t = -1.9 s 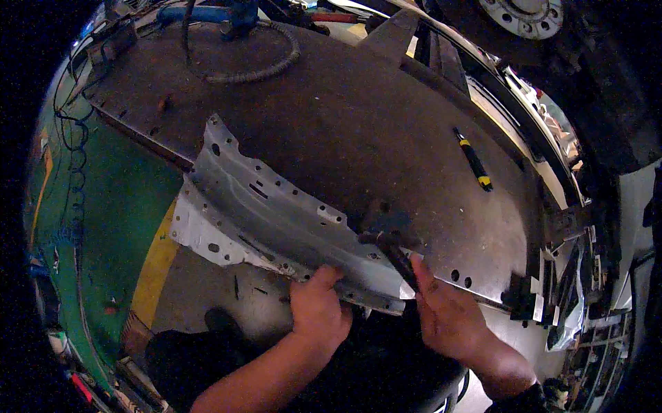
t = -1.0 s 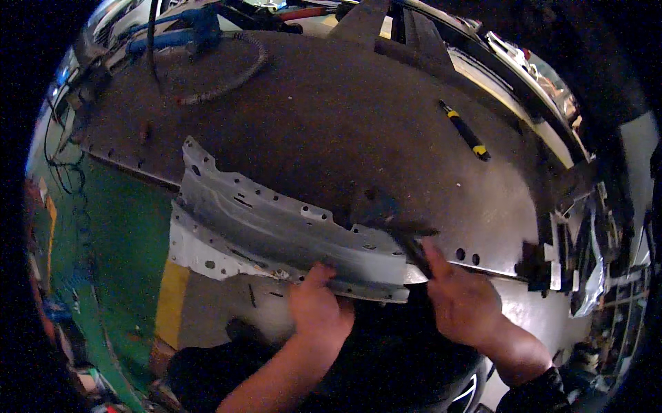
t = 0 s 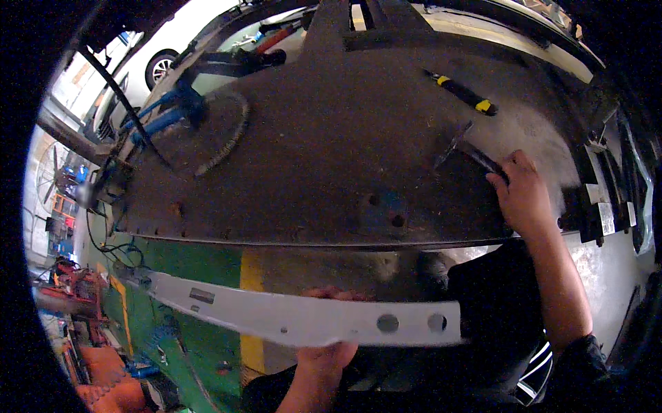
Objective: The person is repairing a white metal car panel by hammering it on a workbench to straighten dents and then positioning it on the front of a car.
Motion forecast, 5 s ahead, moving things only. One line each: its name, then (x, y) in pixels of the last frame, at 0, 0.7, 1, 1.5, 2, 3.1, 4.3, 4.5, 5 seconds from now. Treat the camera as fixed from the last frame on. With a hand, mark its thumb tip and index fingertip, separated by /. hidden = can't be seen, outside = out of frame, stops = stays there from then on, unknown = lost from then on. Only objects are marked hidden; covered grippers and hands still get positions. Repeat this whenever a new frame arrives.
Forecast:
white metal car panel: (300, 318) outside outside (320, 291) (363, 344) (372, 297) (367, 334) (366, 351) (384, 362)
dark-handled hammer: (482, 161) (489, 176) stops
left hand: (307, 314)/(310, 295) outside outside (393, 342)/(393, 301) outside/(209, 305) (293, 272)/(336, 257) (354, 335)/(348, 320) (353, 371)/(348, 338) outside/(377, 362)
right hand: (496, 176)/(500, 161) (470, 367)/(459, 358) outside/(351, 404) (423, 345)/(402, 300) (408, 343)/(407, 328) (364, 276)/(377, 233) (407, 357)/(386, 325) (421, 404)/(394, 364) outside/(419, 375)

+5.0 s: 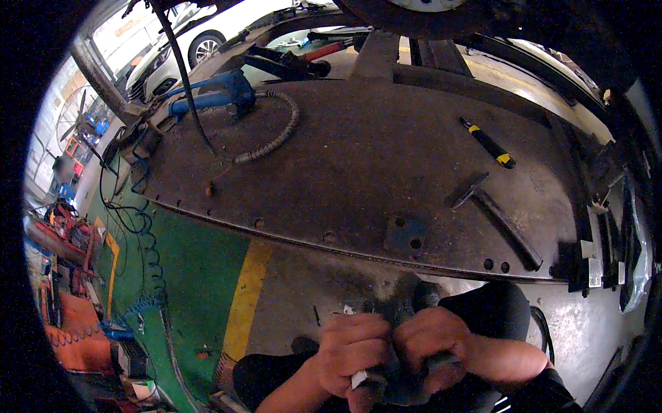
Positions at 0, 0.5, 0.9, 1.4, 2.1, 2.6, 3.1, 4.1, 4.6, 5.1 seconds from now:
white metal car panel: (395, 353) (406, 307) (396, 309) (396, 345) (407, 328) (451, 327) (436, 326) (492, 318) (381, 256) (391, 253)
left hand: (377, 407)/(386, 355) (393, 306)/(352, 254) (415, 348)/(383, 277) (384, 392)/(416, 321) (364, 321)/(401, 300) (436, 365)/(424, 316) (435, 358)/(416, 316) (431, 362)/(430, 342) (354, 295)/(366, 296) (363, 306)/(374, 297)
right hand: (425, 401)/(420, 371) (466, 235)/(432, 263) (400, 361)/(391, 309) (390, 358)/(383, 315) (404, 311)/(411, 298) (519, 284)/(492, 256) (491, 280)/(462, 277) (546, 235)/(536, 248) (443, 276)/(411, 259) (427, 267)/(404, 266)

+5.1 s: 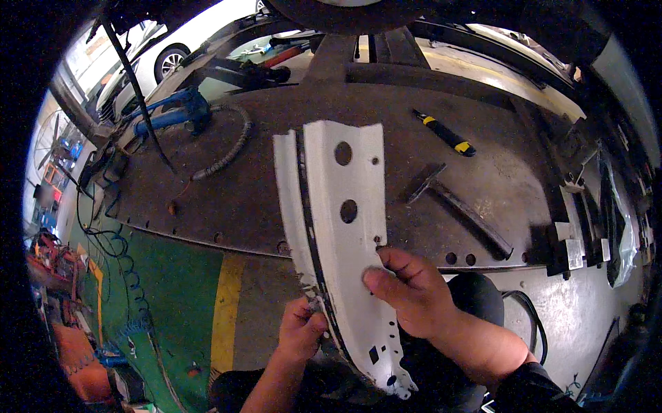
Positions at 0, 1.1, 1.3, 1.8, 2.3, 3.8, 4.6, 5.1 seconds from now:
white metal car panel: (339, 258) (310, 295) (327, 305) (349, 292) (349, 283) (298, 255) (317, 239) (310, 235)
dark-handled hammer: (462, 211) (462, 211) (462, 211) (462, 211) (462, 211) (463, 198) (305, 271) (310, 261)
left hand: (320, 313)/(334, 302) (367, 333)/(309, 253) (382, 343)/(327, 267) (396, 367)/(355, 300) (393, 369)/(342, 317) (298, 260)/(293, 251) (332, 262)/(338, 262) (329, 260)/(345, 261)
right hand: (370, 272)/(350, 271) (336, 326)/(335, 301) (346, 293)/(334, 277) (364, 267)/(359, 262) (367, 263)/(360, 263) (472, 207)/(478, 197) (325, 300)/(306, 259) (333, 299)/(304, 260)

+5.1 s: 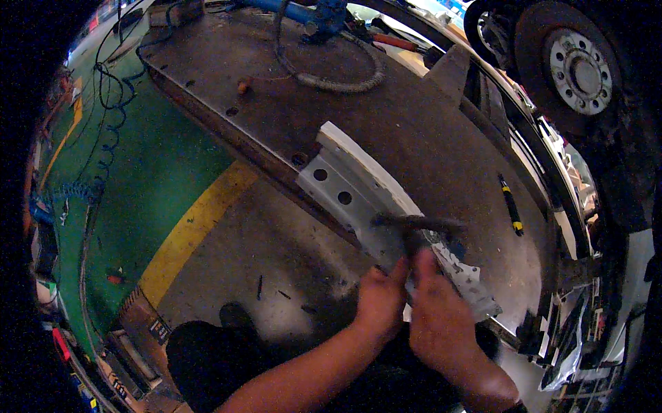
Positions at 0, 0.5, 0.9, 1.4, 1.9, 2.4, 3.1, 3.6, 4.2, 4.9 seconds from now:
white metal car panel: (393, 222) (392, 222) (393, 222) (390, 224) (392, 227) (393, 227) (394, 228) (393, 227) (368, 254) (283, 271)
dark-handled hammer: (416, 253) (407, 243) (427, 258) (417, 261) (415, 279) (457, 276) (414, 255) (420, 236) (549, 270) (503, 262)
left hand: (405, 257)/(410, 264) (402, 259)/(406, 267) (410, 258)/(409, 263) (403, 256)/(406, 268) (402, 258)/(404, 260) (407, 258)/(409, 266) (406, 250)/(411, 258) (406, 258)/(413, 265) (371, 279)/(359, 276) (390, 303)/(353, 212)
right hand: (413, 300)/(420, 250) (414, 297)/(416, 238) (420, 299)/(425, 245) (423, 312)/(427, 255) (421, 320)/(419, 273) (442, 315)/(468, 262) (412, 301)/(416, 248) (410, 291)/(426, 225) (531, 288)/(546, 262) (490, 276)/(499, 257)

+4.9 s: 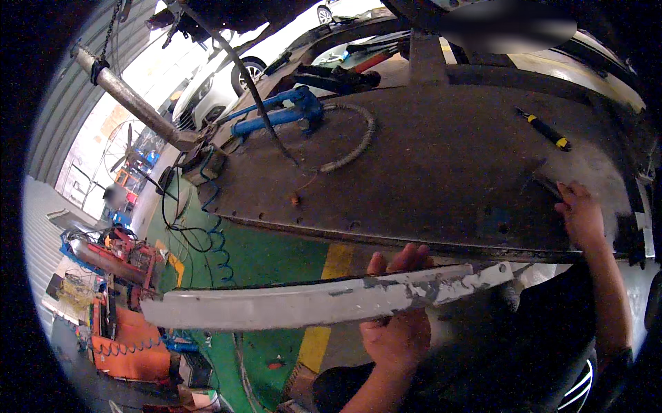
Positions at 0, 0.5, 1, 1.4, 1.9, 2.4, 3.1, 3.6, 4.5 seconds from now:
white metal car panel: (341, 299) (341, 279) (521, 237) (526, 230) (515, 233) (512, 238) (515, 244) (463, 258) (450, 258)
dark-handled hammer: (558, 193) (556, 210) stops
left hand: (403, 295)/(374, 252) (422, 299)/(391, 251) (496, 308)/(449, 251) (492, 324)/(443, 236) (502, 319)/(446, 239) (503, 313)/(450, 240) (509, 314)/(468, 241) (456, 257)/(429, 236) (458, 254)/(413, 235)
right hand: (564, 209)/(562, 185) (600, 267)/(596, 251) (470, 338)/(476, 292) (533, 291)/(526, 277) (516, 287)/(500, 276) (508, 281)/(497, 270) (532, 273)/(517, 246) (489, 338)/(483, 322) (470, 370)/(456, 372)

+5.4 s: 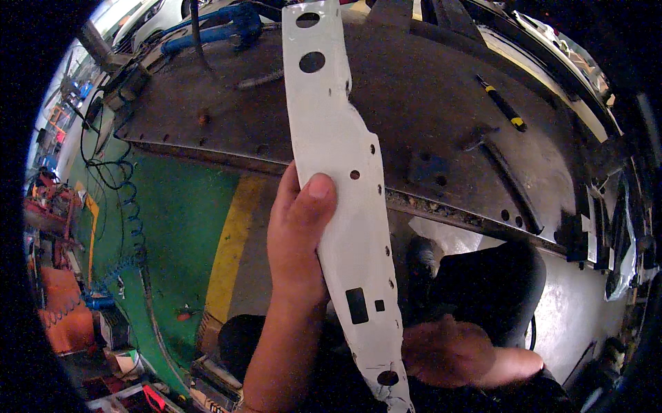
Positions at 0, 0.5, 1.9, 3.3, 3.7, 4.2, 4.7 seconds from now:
white metal car panel: (346, 201) (331, 200) (346, 192) (324, 242) (319, 265) (319, 201) (326, 183)
left hand: (307, 173)/(336, 165) (300, 168)/(321, 158) (332, 183)/(322, 156) (185, 229)/(201, 202) (179, 203)/(177, 254) (251, 229)/(282, 199) (302, 195)/(293, 182)
right hand: (428, 339)/(380, 348) (466, 318)/(383, 356) (417, 327)/(406, 312) (434, 272)/(466, 239) (420, 286)/(424, 241) (415, 247)/(406, 224) (443, 204)/(435, 150)

